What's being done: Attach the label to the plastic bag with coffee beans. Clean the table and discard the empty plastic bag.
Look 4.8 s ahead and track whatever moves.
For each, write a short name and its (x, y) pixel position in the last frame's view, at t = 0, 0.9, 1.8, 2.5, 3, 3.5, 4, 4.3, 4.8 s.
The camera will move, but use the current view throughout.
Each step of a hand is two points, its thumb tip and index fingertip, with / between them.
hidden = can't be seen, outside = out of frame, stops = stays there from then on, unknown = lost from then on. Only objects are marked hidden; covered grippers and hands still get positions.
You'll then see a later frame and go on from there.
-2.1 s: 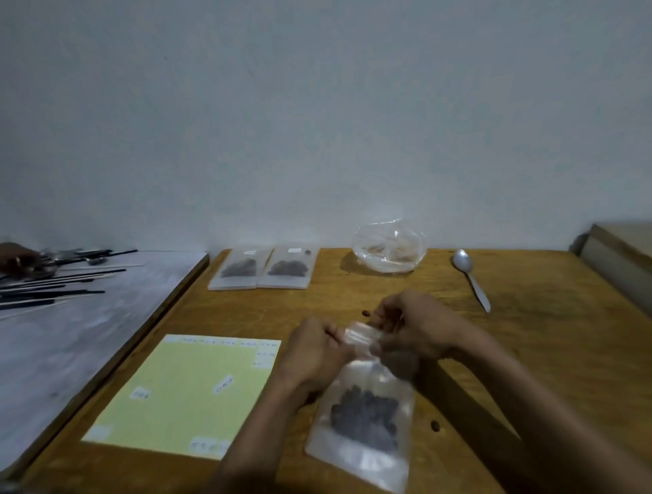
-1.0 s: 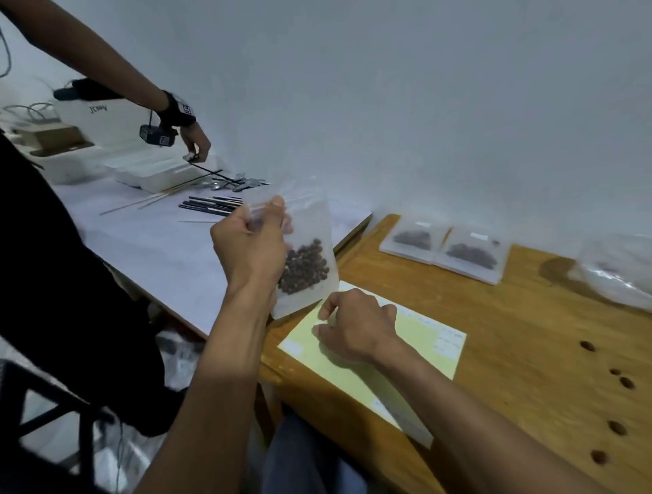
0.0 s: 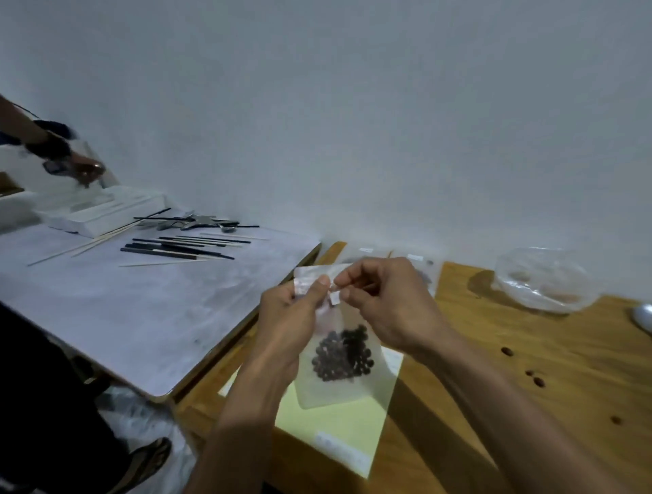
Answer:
zip pouch of coffee beans: (339, 341) (351, 329) (391, 258) (384, 265) stops
small white label: (335, 297) (355, 280) (396, 237) (393, 246) stops
left hand: (326, 278)/(336, 292) (346, 278)/(341, 264) (386, 262)/(370, 243) (447, 317)/(436, 295) (466, 349)/(458, 337) stops
right hand: (346, 288)/(338, 287) (366, 297)/(384, 290) (394, 258)/(406, 248) (502, 316)/(499, 312) (512, 358)/(516, 354) (588, 346)/(569, 343) (552, 374)/(550, 366) (545, 371)/(541, 372) (525, 363)/(521, 365)

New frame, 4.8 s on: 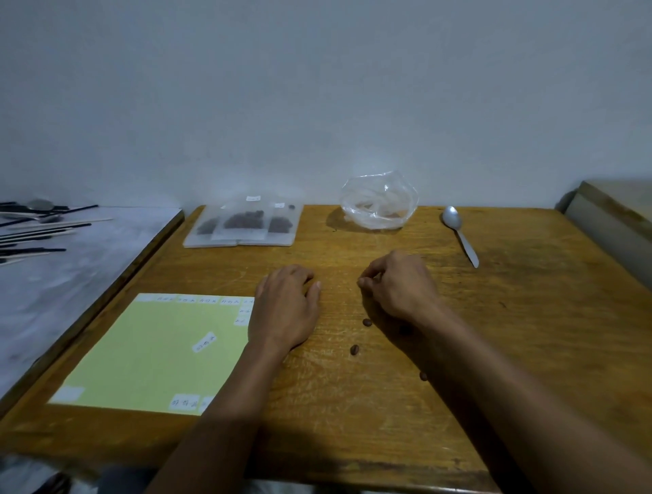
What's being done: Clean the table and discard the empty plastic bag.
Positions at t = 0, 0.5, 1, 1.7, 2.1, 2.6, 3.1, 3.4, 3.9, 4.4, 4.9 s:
left hand: (317, 280)/(313, 271) (316, 279)/(312, 269) (317, 280)/(312, 271) (355, 280)/(348, 271) (367, 281)/(363, 270) (366, 276)/(361, 271) (365, 278)/(362, 270) (366, 278)/(361, 269) (367, 280)/(361, 271) (445, 310)/(438, 298) outside
right hand: (362, 274)/(361, 277) (358, 308)/(361, 313) (361, 287)/(358, 310) (424, 275)/(416, 285) (409, 289)/(412, 292) (426, 289)/(432, 284) (452, 276)/(443, 290) (379, 326)/(384, 329) (428, 351)/(425, 356) (491, 350)/(496, 382) outside

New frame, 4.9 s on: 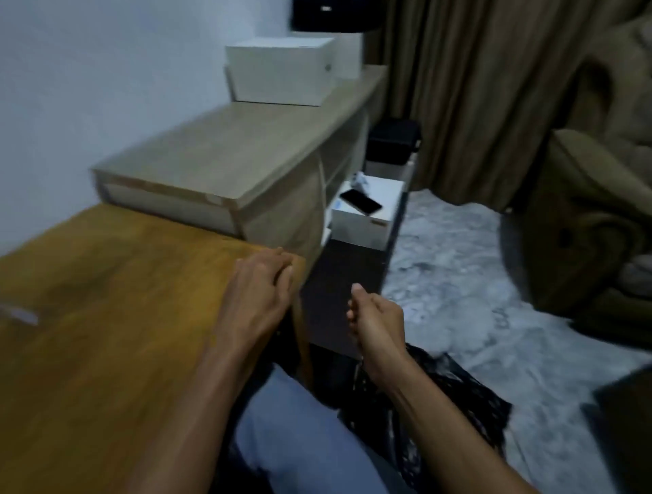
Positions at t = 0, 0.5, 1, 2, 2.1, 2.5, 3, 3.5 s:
empty clear plastic bag: outside outside outside outside outside outside (82, 284) (395, 270)
left hand: (287, 272)/(290, 266) (293, 268)/(301, 260) (293, 270)/(299, 264) outside outside outside (55, 321)/(24, 288) (383, 285)/(361, 265)
right hand: (355, 287)/(350, 311) (400, 363)/(427, 368) (384, 341)/(415, 336) outside outside outside (118, 306)/(123, 227) (413, 284)/(435, 260)

